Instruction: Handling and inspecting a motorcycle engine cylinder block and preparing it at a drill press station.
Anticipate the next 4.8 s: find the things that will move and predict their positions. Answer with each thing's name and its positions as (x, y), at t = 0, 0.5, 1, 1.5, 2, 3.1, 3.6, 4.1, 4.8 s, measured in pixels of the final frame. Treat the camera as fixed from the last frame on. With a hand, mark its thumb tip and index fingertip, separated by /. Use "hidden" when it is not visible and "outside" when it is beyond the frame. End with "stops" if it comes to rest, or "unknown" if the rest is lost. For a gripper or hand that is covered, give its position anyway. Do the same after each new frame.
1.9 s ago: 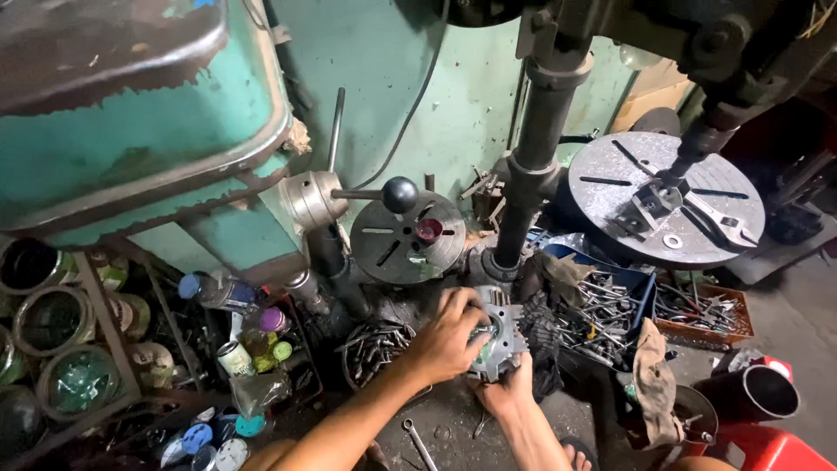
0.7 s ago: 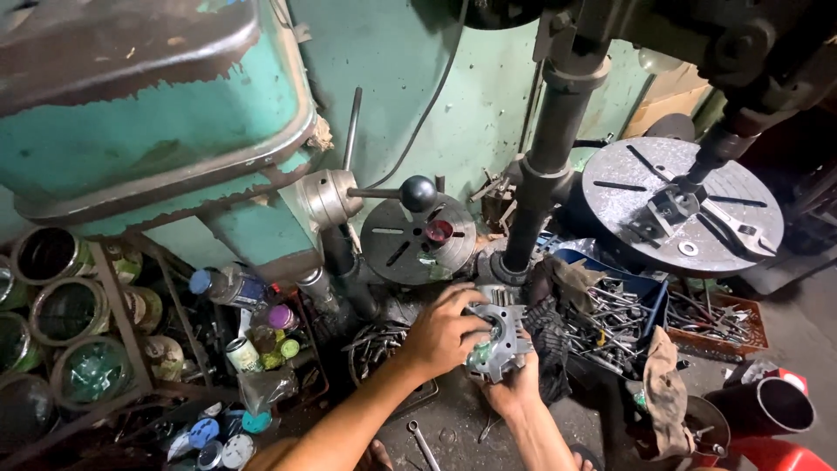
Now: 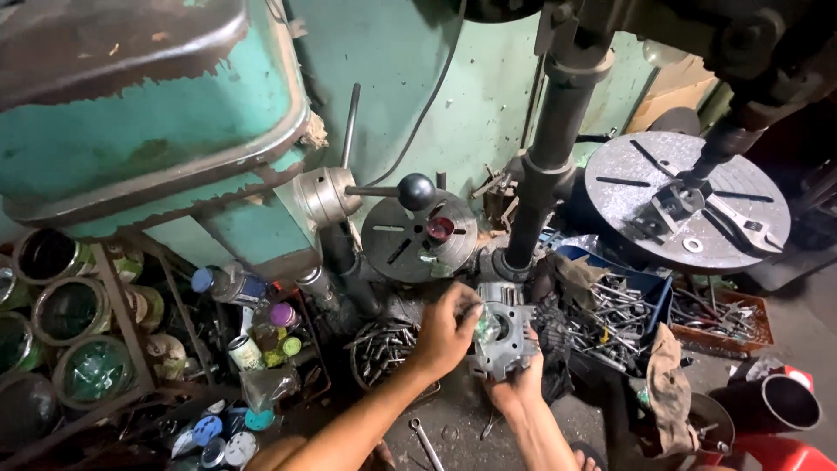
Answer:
grey finned engine cylinder head: (504, 335) (507, 333) (509, 334) (516, 329) (527, 325) (511, 337) (508, 330) stops
crumpled green plastic wrapper: (485, 324) hidden hidden hidden (461, 430) stops
small green plastic packet: (428, 259) (428, 259) (428, 259) (428, 259) hidden hidden (477, 289) (475, 303) (475, 319)
left hand: (479, 308)/(475, 303) (498, 335)/(500, 316) (503, 338)/(497, 323) (474, 312)/(466, 313) (421, 273)/(430, 257) (492, 329)/(512, 332) (478, 294)/(478, 275) (490, 319)/(487, 302) (495, 327)/(494, 322)
right hand: (526, 327)/(506, 320) (530, 332)/(509, 320) (531, 332)/(508, 320) (543, 332)/(517, 319) (557, 330)/(530, 317) (530, 336)/(509, 324) (530, 333)/(505, 321) (527, 339)/(506, 327) (522, 338)/(506, 329)

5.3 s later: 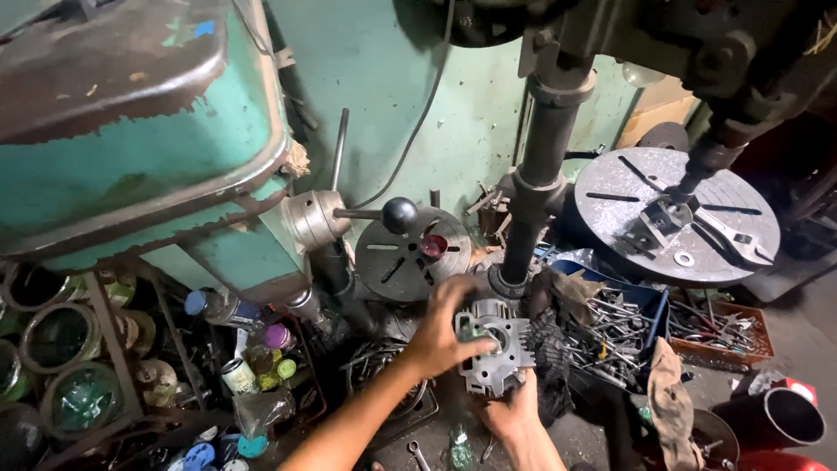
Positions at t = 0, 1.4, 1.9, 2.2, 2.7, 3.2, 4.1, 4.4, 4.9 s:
grey finned engine cylinder head: (496, 348) (488, 345) (509, 340) (517, 338) (521, 337) (523, 335) (501, 342) (520, 331) (473, 331)
small green plastic packet: (471, 334) hidden (493, 337) (491, 341) (487, 347) hidden hidden hidden hidden
left hand: (495, 347)/(476, 284) (483, 303)/(475, 290) (492, 350)/(479, 328) (498, 333)/(490, 330) (480, 338)/(489, 331) (482, 352)/(478, 322) (471, 356)/(485, 359) (498, 353)/(509, 359) (426, 292)/(426, 294)
right hand: (516, 351)/(495, 343) (513, 339)/(493, 331) (542, 342)/(520, 325) (548, 337)/(532, 318) (554, 338)/(535, 323) (561, 335)/(533, 317) (533, 329)/(512, 323) (553, 323)/(525, 316) (505, 331)/(480, 321)

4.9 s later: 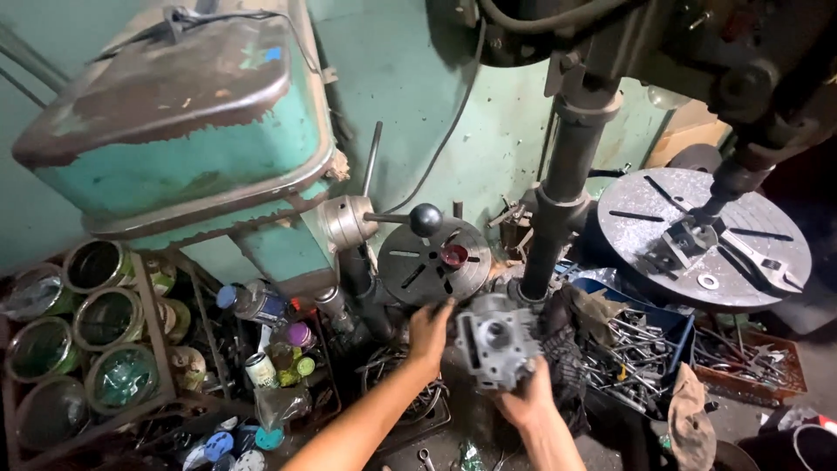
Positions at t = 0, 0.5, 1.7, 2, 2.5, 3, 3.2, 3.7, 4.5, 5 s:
grey finned engine cylinder head: (497, 341) (422, 270) (414, 270) stops
small dark red bowl: (454, 256) (454, 256) (498, 233) (621, 206) (624, 217) (627, 229) stops
metal chuck key: hidden hidden hidden (395, 348) (359, 339) (326, 334) (345, 328) (317, 342) (333, 319) hidden
left hand: (450, 302)/(451, 304) (392, 259)/(391, 264) (394, 314)/(380, 295) (395, 355)/(388, 329) (370, 339)/(365, 344) (331, 335)/(335, 322) (344, 338)/(351, 317) (316, 351)/(321, 325) (327, 304)/(328, 288) (390, 330)/(327, 285)
right hand: (527, 346)/(503, 334) (451, 266)/(449, 282) (507, 254)/(508, 244) (616, 223)/(624, 223) (541, 310)/(548, 314) (539, 357)/(539, 346) (469, 387)/(468, 386) (423, 402)/(417, 392) (390, 318)/(391, 306) (392, 323)/(382, 307)

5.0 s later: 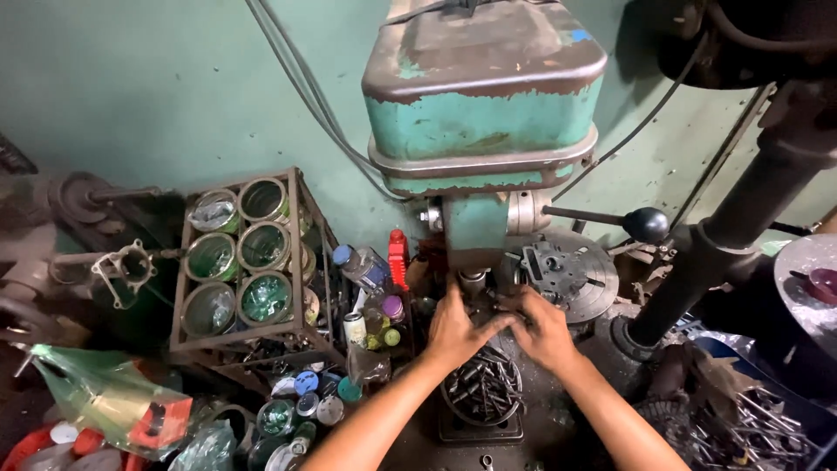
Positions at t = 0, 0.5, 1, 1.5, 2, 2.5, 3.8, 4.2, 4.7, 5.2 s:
metal chuck key: hidden hidden hidden hidden (481, 315) (492, 312) (466, 313) (465, 324) (464, 335) hidden
left hand: (510, 324)/(452, 267) (509, 318)/(468, 264) (508, 319)/(465, 262) (492, 323)/(465, 267) (502, 305)/(464, 268) (497, 300)/(469, 277) (482, 311)/(480, 296) (481, 312)/(481, 296) (469, 349)/(464, 344) (477, 367)/(467, 358)
right hand: (510, 318)/(506, 301) (507, 317)/(506, 302) (508, 319)/(512, 304) (507, 330)/(489, 306) (559, 261)/(521, 250) (569, 278)/(541, 290) (531, 273)/(526, 246) (474, 287)/(490, 246) (517, 306)/(513, 311) (490, 372)/(498, 378)

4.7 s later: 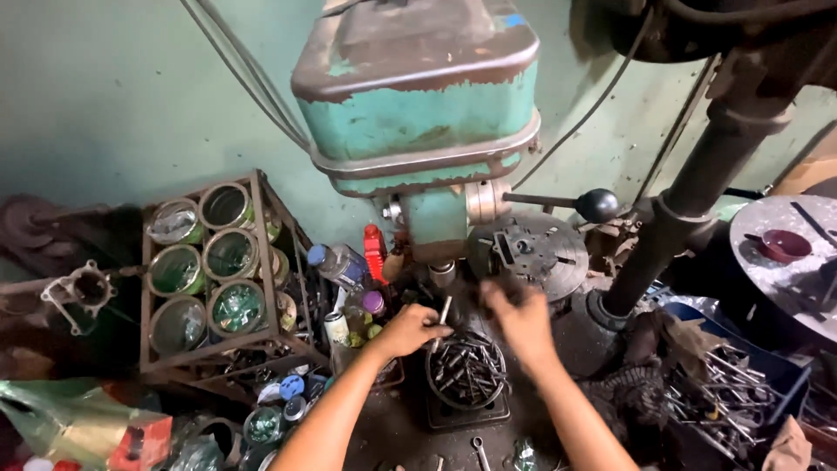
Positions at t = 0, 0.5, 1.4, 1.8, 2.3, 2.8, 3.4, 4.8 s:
steel drill bit: hidden hidden hidden hidden hidden hidden (450, 328) (447, 285)
left hand: (448, 332)/(443, 327) (457, 348)/(447, 341) (473, 345)/(469, 296) (433, 333)/(431, 302) (425, 323)/(420, 286) (409, 330)/(409, 308) (435, 343)/(433, 329) (419, 255)/(414, 232)
right hand: (490, 286)/(487, 291) (474, 351)/(482, 356) (504, 326)/(503, 332) (573, 260)/(570, 253) (543, 310)/(551, 309) (471, 371)/(479, 369) (464, 323)/(463, 324) (443, 287)/(447, 280)

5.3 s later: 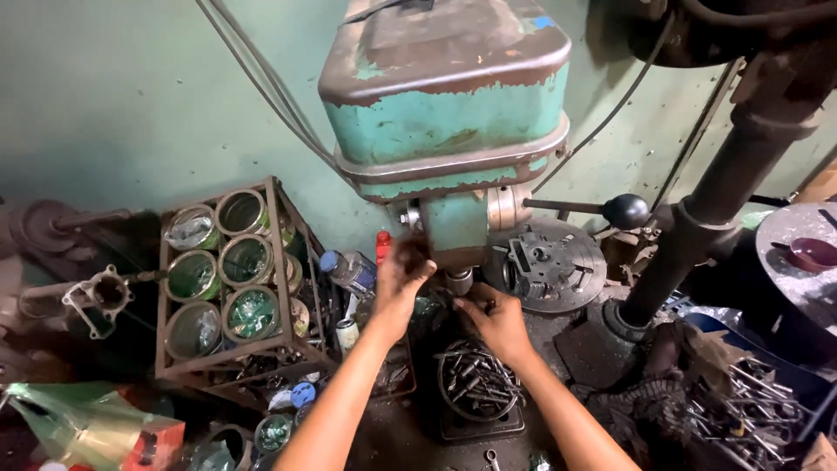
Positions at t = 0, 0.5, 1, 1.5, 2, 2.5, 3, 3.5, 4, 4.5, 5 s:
metal chuck key: hidden hidden hidden hidden hidden hidden hidden (464, 339) (470, 329) (472, 319) hidden
left hand: (432, 265)/(423, 230) (436, 264)/(426, 232) (466, 291)/(453, 250) (464, 292)/(452, 259) (464, 287)/(441, 245) (457, 283)/(438, 243) (476, 367)/(480, 351) (483, 347)/(479, 335) (480, 332)/(479, 315) (479, 317)/(479, 314) (465, 306)/(466, 313)
right hand: (459, 305)/(465, 304) (460, 302)/(464, 299) (459, 304)/(461, 297) (460, 307)/(464, 302) (459, 307)/(459, 292) (461, 310)/(470, 274) (480, 372)/(483, 299) (476, 363)/(491, 300) (480, 299)/(492, 284) (478, 268)/(468, 257) (489, 255)/(467, 251)

